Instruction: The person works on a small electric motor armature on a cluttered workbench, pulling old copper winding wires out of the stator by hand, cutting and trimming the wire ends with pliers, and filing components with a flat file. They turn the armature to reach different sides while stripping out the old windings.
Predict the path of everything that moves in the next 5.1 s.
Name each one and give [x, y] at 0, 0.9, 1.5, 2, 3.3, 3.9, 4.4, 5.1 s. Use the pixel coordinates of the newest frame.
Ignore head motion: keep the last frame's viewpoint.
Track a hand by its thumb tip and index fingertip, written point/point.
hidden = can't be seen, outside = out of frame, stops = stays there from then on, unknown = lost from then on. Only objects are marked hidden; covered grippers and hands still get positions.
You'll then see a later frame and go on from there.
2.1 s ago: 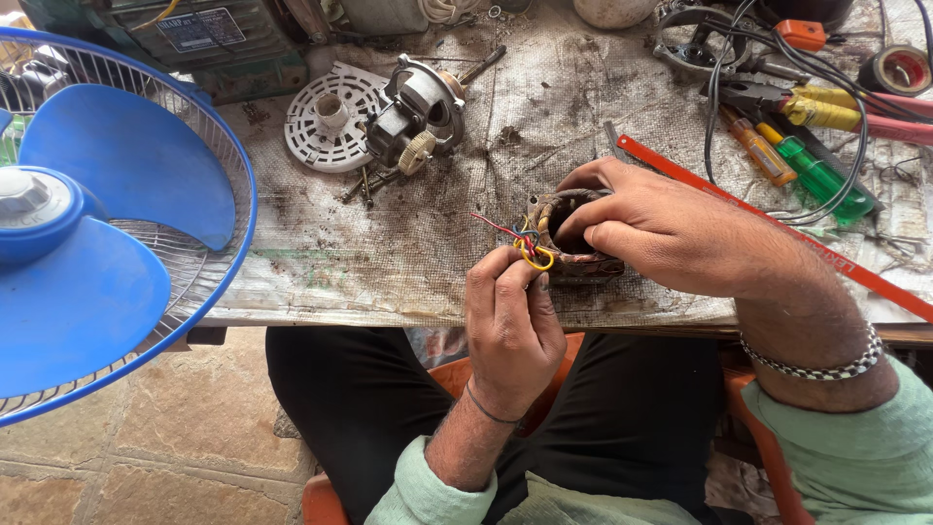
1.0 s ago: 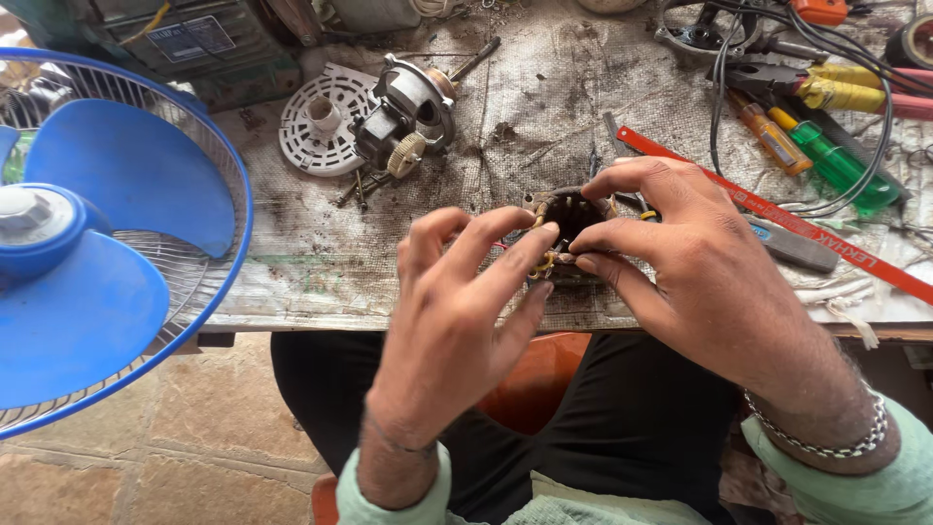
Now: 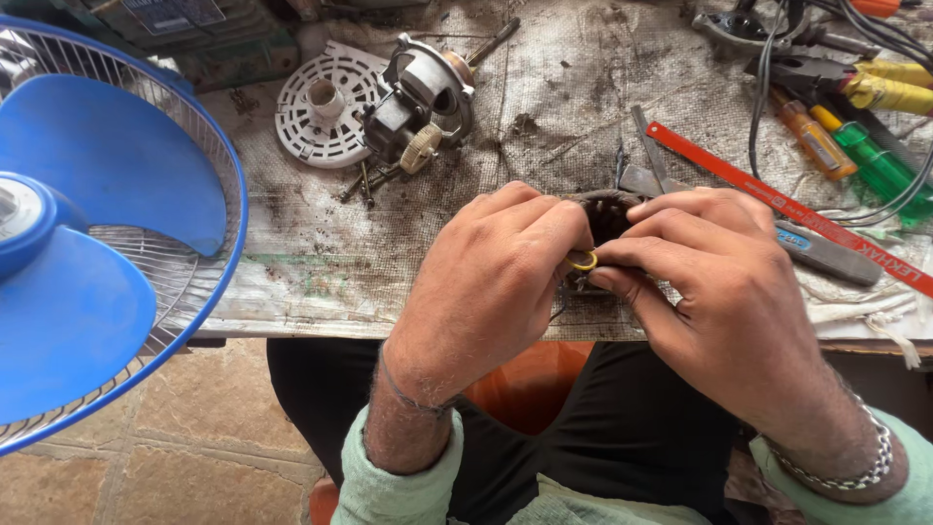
bundle of coloured lead wires: [580, 261] [563, 285] [563, 299] [545, 305] [542, 307] [546, 308] [549, 306] [562, 325]
left hand: [571, 255]/[578, 256] [571, 283]/[574, 262] [567, 306]/[574, 273] [556, 301]/[573, 277] [547, 306]/[556, 284] [555, 304]/[560, 283] [559, 291]/[565, 271] [577, 346]/[578, 280]
right hand: [616, 290]/[621, 265] [587, 307]/[589, 280] [595, 311]/[588, 280] [579, 313]/[574, 286] [576, 334]/[579, 302] [587, 323]/[590, 308] [625, 333]/[634, 294] [683, 366]/[674, 328]

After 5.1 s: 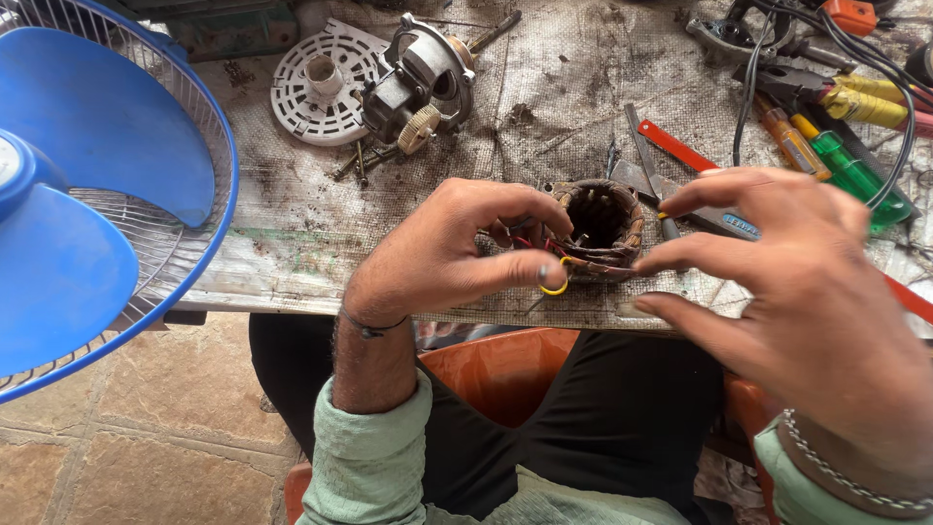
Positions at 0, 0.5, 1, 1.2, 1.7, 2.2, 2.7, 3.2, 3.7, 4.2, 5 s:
bundle of coloured lead wires: [550, 262] [550, 270] [547, 262] [544, 264] [537, 250] [522, 226] [517, 231] [513, 218] [511, 212] [426, 186] [537, 246]
left hand: [561, 282]/[567, 229] [559, 256]/[570, 230] [570, 311]/[568, 231] [559, 320]/[568, 236] [543, 251]/[551, 236] [526, 194]/[527, 170] [475, 215]/[513, 198] [537, 273]/[556, 229] [527, 255]/[531, 246] [401, 191]/[397, 177] [506, 274]/[516, 251]
right hand: [655, 312]/[649, 277] [665, 308]/[678, 226] [639, 255]/[651, 233] [667, 242]/[677, 223] [629, 263]/[651, 222] [633, 240]/[665, 200] [651, 247]/[655, 224] [642, 268]/[619, 234] [676, 257]/[662, 218] [679, 252]/[676, 214] [572, 286]/[539, 249]

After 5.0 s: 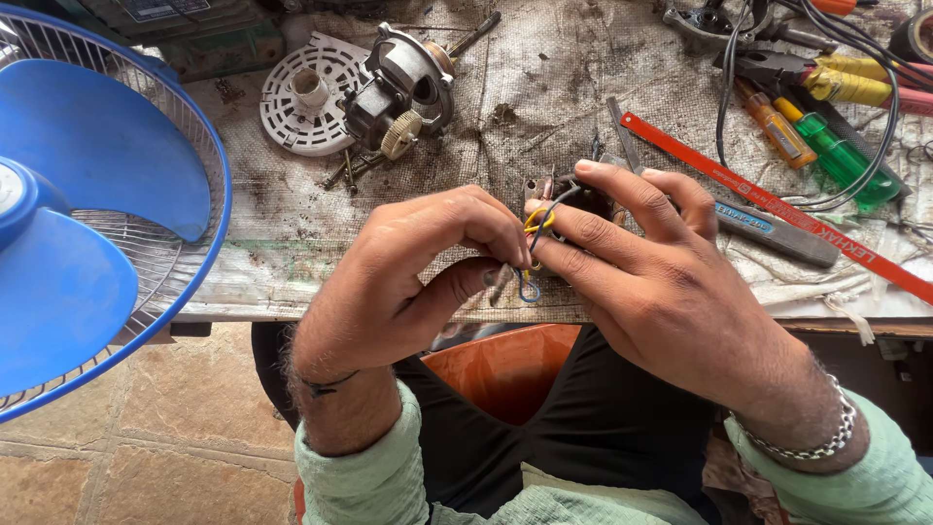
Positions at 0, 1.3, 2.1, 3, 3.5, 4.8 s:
bundle of coloured lead wires: [534, 241] [514, 224] [496, 225] [511, 257] [504, 266] [510, 262]
left hand: [502, 272]/[510, 248] [531, 275]/[523, 181] [523, 229]/[515, 216] [567, 265]/[562, 241] [558, 263]/[560, 248] [559, 258]/[569, 237]
right hand: [572, 279]/[536, 244] [557, 277]/[536, 234] [652, 195]/[659, 151] [602, 248]/[610, 221] [592, 262]/[599, 237] [574, 260]/[591, 258]

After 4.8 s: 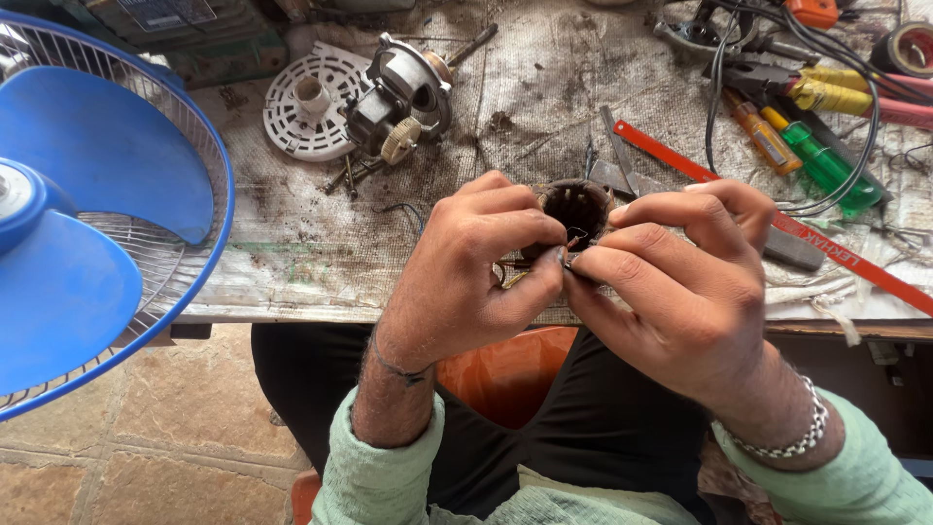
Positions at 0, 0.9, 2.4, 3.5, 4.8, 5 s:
bundle of coloured lead wires: [506, 267] [513, 246] [530, 219] [465, 257] [451, 205] [451, 207]
red wire with dark sleeve: [567, 262] [565, 250] [570, 441] [630, 344] [669, 364] [673, 349]
left hand: [553, 263]/[563, 243] [548, 245]/[555, 231] [530, 207]/[534, 214] [462, 255]/[465, 247] [462, 186]/[456, 175] [463, 192]/[463, 180]
right hand: [567, 265]/[584, 263] [542, 290]/[563, 287] [621, 479]/[653, 446] [695, 371]/[705, 318] [752, 357]/[752, 318] [760, 350]/[762, 310]

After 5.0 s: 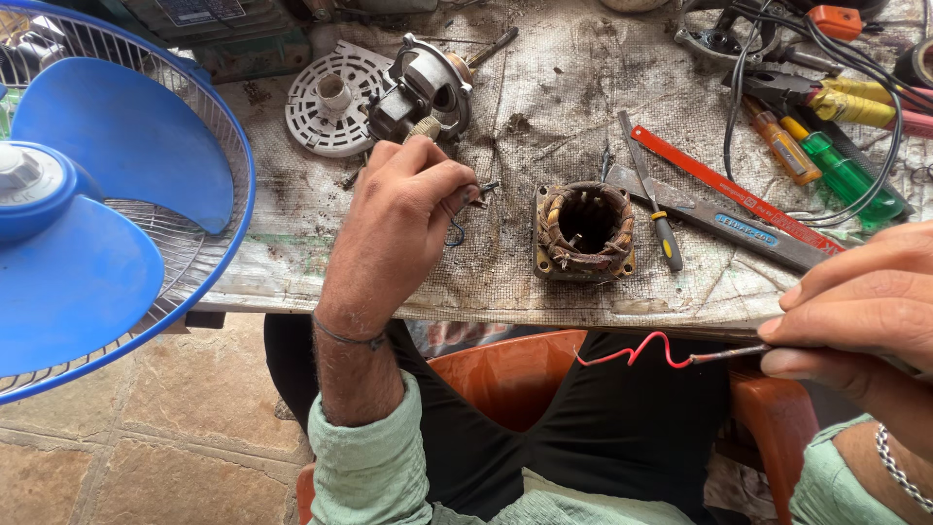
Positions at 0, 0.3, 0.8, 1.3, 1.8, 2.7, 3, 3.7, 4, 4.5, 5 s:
red wire with dark sleeve: [682, 362] [683, 359] [675, 367] [672, 370] [672, 370] [651, 343] [650, 332] [644, 329] [663, 347] [657, 332] [660, 328]
left hand: [475, 195]/[476, 182] [550, 286]/[553, 239] [558, 289]/[551, 284] [544, 270]/[541, 243] [541, 259]/[539, 246] [626, 366]/[626, 337] [605, 349]/[608, 322] [621, 344]/[623, 323] [653, 364]/[637, 350] [628, 339]/[616, 329] [628, 334]/[610, 324]
right hand: [772, 366]/[775, 326] [772, 368]/[779, 325] [763, 380]/[769, 338] [757, 386]/[768, 344] [758, 391]/[765, 345] [701, 374]/[704, 325] [734, 353]/[738, 312] [725, 348]/[685, 297] [729, 354]/[698, 307] [732, 345]/[707, 304] [730, 349]/[717, 309]

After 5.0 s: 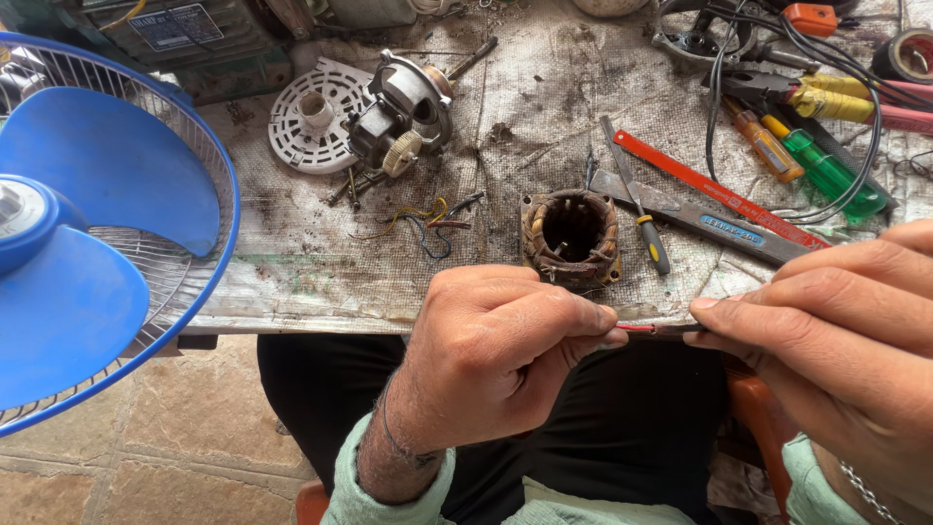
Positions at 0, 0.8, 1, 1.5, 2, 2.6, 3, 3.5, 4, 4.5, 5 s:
red wire with dark sleeve: [652, 330] [652, 316] [653, 333] [669, 350] [673, 364] [655, 314] [571, 206] [558, 211] [567, 222] [563, 222] [559, 215]
pliers with yellow and pink handles: [821, 98] [821, 98] [821, 98] [821, 98] [821, 98] [821, 98] [821, 98] [821, 98] [823, 99] [811, 107] [862, 74]
left hand: [619, 337]/[599, 329] [586, 358]/[648, 277] [628, 349]/[639, 317] [655, 376]/[645, 345] [653, 383]/[659, 361] [627, 319]/[625, 306] [555, 224]/[564, 206] [549, 226]/[552, 212] [557, 240]/[553, 230] [555, 236]/[548, 230] [549, 232]/[545, 229]
right hand: [725, 346]/[709, 307] [690, 334]/[716, 283] [686, 359]/[715, 298] [705, 361]/[778, 276] [719, 375]/[762, 308] [686, 332]/[685, 293] [729, 252]/[763, 213] [700, 217]/[733, 188] [827, 131]/[857, 99] [816, 152]/[848, 131] [899, 86]/[908, 76]

